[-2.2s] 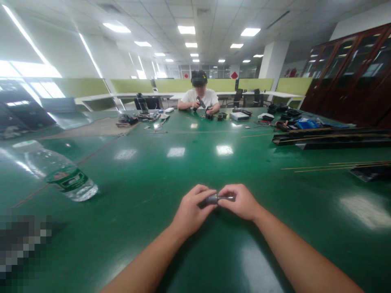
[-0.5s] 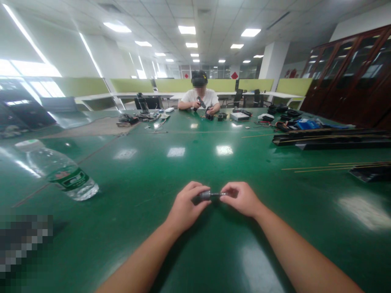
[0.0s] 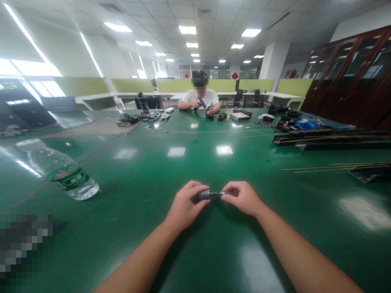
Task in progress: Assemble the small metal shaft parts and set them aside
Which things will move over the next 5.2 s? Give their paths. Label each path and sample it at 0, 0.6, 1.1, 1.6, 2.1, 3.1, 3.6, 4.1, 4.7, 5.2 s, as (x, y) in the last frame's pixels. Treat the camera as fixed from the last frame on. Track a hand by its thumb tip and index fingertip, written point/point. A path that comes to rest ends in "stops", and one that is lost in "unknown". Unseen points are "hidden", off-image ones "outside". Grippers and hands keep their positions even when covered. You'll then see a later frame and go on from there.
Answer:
small gray caster wheel with metal shaft: (206, 195) (197, 181) (162, 186) (129, 211) (62, 262) (62, 262) (105, 226) (129, 206) (216, 199) (215, 197)
left hand: (207, 199)/(210, 189) (200, 185)/(199, 179) (174, 188)/(168, 181) unknown
right hand: (223, 197)/(222, 196) (244, 171)/(242, 181) (237, 175)/(245, 190) (236, 173)/(242, 190) (218, 193)/(220, 196) (218, 203)/(218, 200) (218, 203)/(218, 201) (218, 204)/(219, 202) (224, 211)/(229, 205) (223, 211)/(227, 206)

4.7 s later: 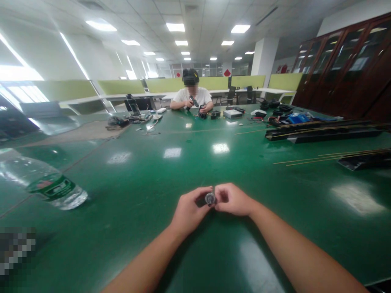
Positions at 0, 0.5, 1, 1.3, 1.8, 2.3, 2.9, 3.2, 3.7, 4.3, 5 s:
right hand: (217, 210)/(221, 204) (216, 210)/(220, 205) (214, 210)/(217, 203) (213, 209)/(217, 202) (212, 208)/(218, 202) (211, 208)/(216, 201) (211, 209)/(215, 202) (212, 207)/(212, 196) (213, 201)/(212, 194) (213, 202)/(212, 197) (213, 202)/(212, 198)

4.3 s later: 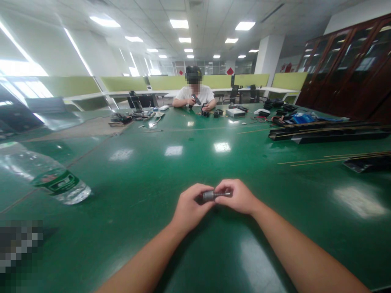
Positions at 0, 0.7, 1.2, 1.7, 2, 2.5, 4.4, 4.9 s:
small gray caster wheel with metal shaft: (209, 196) (208, 196) (208, 196) (206, 194) (206, 194) (204, 192) (167, 183) (130, 213)
left hand: (215, 200)/(214, 193) (214, 200)/(212, 192) (213, 199)/(212, 192) (213, 198)/(210, 191) (211, 198)/(209, 190) (209, 197)/(208, 188) (180, 190)/(174, 183) unknown

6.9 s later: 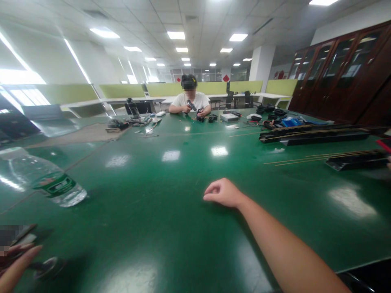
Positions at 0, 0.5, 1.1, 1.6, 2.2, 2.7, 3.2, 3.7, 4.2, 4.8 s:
small gray caster wheel with metal shaft: (49, 268) (116, 225) (160, 197) (202, 196) (200, 195) (200, 187) (201, 187) (201, 187) (201, 187) (197, 191)
right hand: (204, 199)/(205, 196) (204, 200)/(205, 197) (206, 201)/(208, 198) (212, 203)/(213, 200) (213, 203)/(213, 201) (212, 203)/(210, 198) (211, 205)/(210, 198) (210, 205)/(209, 200) (210, 205)/(208, 201) (210, 202)/(206, 197)

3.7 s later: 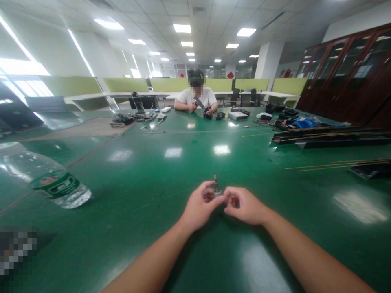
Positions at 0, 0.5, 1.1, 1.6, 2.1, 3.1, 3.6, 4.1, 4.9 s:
left hand: (225, 198)/(217, 184) (226, 199)/(217, 184) (218, 199)/(218, 192) (219, 201)/(220, 193) (219, 203)/(223, 195) (220, 203)/(222, 194) (220, 203)/(222, 194) stops
right hand: (227, 211)/(226, 206) (227, 212)/(225, 207) (227, 208)/(223, 202) (226, 204)/(221, 194) (224, 204)/(222, 199) (226, 202)/(223, 200) (226, 201)/(224, 200) stops

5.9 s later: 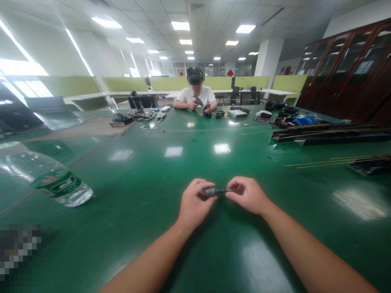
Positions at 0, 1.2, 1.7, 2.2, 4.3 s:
small gray caster wheel with metal shaft: (210, 192) (177, 174) (137, 206) (37, 286) (130, 217)
left hand: (214, 197)/(216, 188) (183, 178)/(172, 162) unknown
right hand: (228, 194)/(227, 192) (243, 174)/(249, 185) (237, 176)/(244, 189) (228, 194)/(235, 200) (224, 203)/(226, 203)

